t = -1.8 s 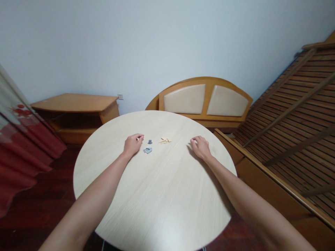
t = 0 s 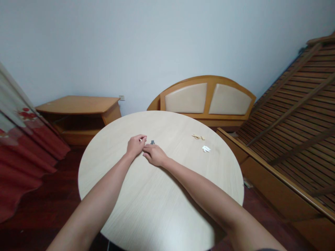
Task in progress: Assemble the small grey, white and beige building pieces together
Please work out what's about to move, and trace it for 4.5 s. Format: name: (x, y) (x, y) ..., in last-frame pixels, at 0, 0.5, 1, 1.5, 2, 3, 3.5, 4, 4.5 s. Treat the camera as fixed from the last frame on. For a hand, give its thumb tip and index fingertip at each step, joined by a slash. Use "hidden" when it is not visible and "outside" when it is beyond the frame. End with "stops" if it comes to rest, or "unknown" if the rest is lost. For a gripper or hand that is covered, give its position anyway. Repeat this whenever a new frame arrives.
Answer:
bunch of dark grey building pieces: (152, 142) (152, 142) (152, 142) (152, 142) (152, 142) (152, 142) (152, 142) (152, 142) (173, 135)
left hand: (145, 138)/(147, 138) (146, 138)/(148, 138) (146, 138)/(147, 138) (145, 138)/(147, 138) (144, 139)/(146, 138) (157, 150)/(153, 142) (156, 150)/(155, 144) stops
right hand: (144, 154)/(141, 153) (180, 148)/(176, 148) (176, 145)/(175, 142) (157, 140)/(154, 141) unknown

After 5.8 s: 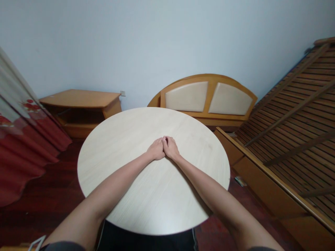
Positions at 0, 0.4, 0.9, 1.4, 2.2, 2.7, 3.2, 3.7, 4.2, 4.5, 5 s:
bunch of white building pieces: hidden (160, 145) (164, 146) (166, 144) hidden hidden (122, 130) (122, 130) (130, 129) (136, 128) (146, 127)
right hand: (164, 138)/(163, 138) (163, 133)/(162, 133) (172, 131)/(168, 133) (173, 130)/(170, 134) (172, 132)/(168, 137) (164, 138)/(162, 140) (160, 142)/(161, 146) stops

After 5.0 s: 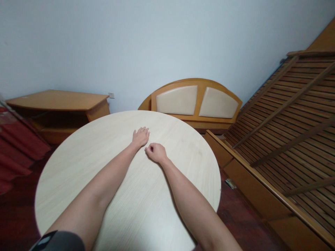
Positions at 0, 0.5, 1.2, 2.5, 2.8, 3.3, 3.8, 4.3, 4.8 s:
bunch of white building pieces: (132, 134) (144, 133) stops
flat beige building piece: hidden hidden (155, 141) (140, 143) (140, 145) (140, 144) (140, 144) (139, 144) (133, 148)
left hand: (148, 132)/(148, 129) (133, 146)/(137, 142) (135, 147)/(138, 145) (136, 146)/(138, 144) (136, 145)/(137, 146) (137, 146)/(138, 144) (137, 146)/(138, 144) (137, 146)/(138, 144) (130, 149)/(130, 147)
right hand: (146, 148)/(148, 152) (147, 146)/(148, 140) (158, 143)/(155, 141) (143, 144)/(140, 142) (142, 144)/(141, 146) (140, 145)/(140, 145) (141, 146)/(140, 145) (141, 146)/(140, 144) (141, 147)/(138, 142)

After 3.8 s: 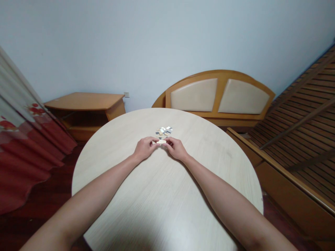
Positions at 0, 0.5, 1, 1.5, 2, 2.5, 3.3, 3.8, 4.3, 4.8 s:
flat beige building piece: (162, 142) (161, 141) (154, 146) (152, 147) (149, 147) (153, 147) (160, 146) stops
left hand: (159, 144)/(159, 142) (159, 144)/(160, 142) (152, 147)/(151, 145) (148, 150)/(147, 149) (149, 150)/(145, 150) (149, 148)/(146, 150) (160, 148)/(161, 146) (159, 147)/(159, 147) (155, 146)/(155, 146) (157, 147)/(156, 146)

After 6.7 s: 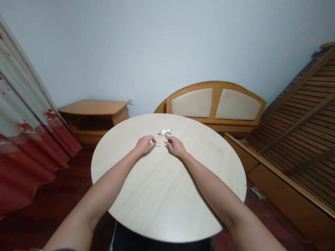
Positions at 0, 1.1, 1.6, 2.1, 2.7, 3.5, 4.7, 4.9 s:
left hand: (155, 144)/(155, 144) (161, 149)/(161, 147) (159, 148)/(161, 149) (157, 148)/(159, 147) (155, 149)/(157, 145) (155, 144)/(158, 142) (161, 145)/(161, 144) (161, 145)/(161, 144)
right hand: (168, 143)/(166, 140) (171, 142)/(169, 143) (171, 142)/(169, 143) (172, 142)/(170, 143) (172, 142)/(170, 142) (169, 143)/(165, 137) (163, 145)/(162, 146) (163, 145)/(162, 146)

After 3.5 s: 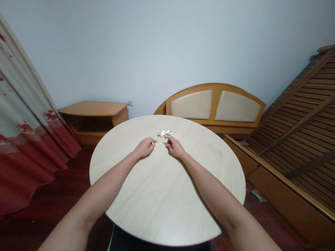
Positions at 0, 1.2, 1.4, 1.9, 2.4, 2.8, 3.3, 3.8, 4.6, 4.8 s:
small dark grey building piece: (165, 144) (162, 145) (162, 145) (169, 145) (173, 147) (173, 147) (173, 147) hidden hidden hidden
thin light grey building piece: hidden hidden hidden hidden hidden (169, 134) (181, 143) (160, 144) stops
right hand: (168, 145)/(165, 138) (162, 146)/(161, 147) (162, 146)/(161, 147) (170, 145)/(169, 146) (176, 146)/(172, 144) (170, 139)/(168, 138) (181, 144)/(180, 143) (162, 146)/(159, 145) stops

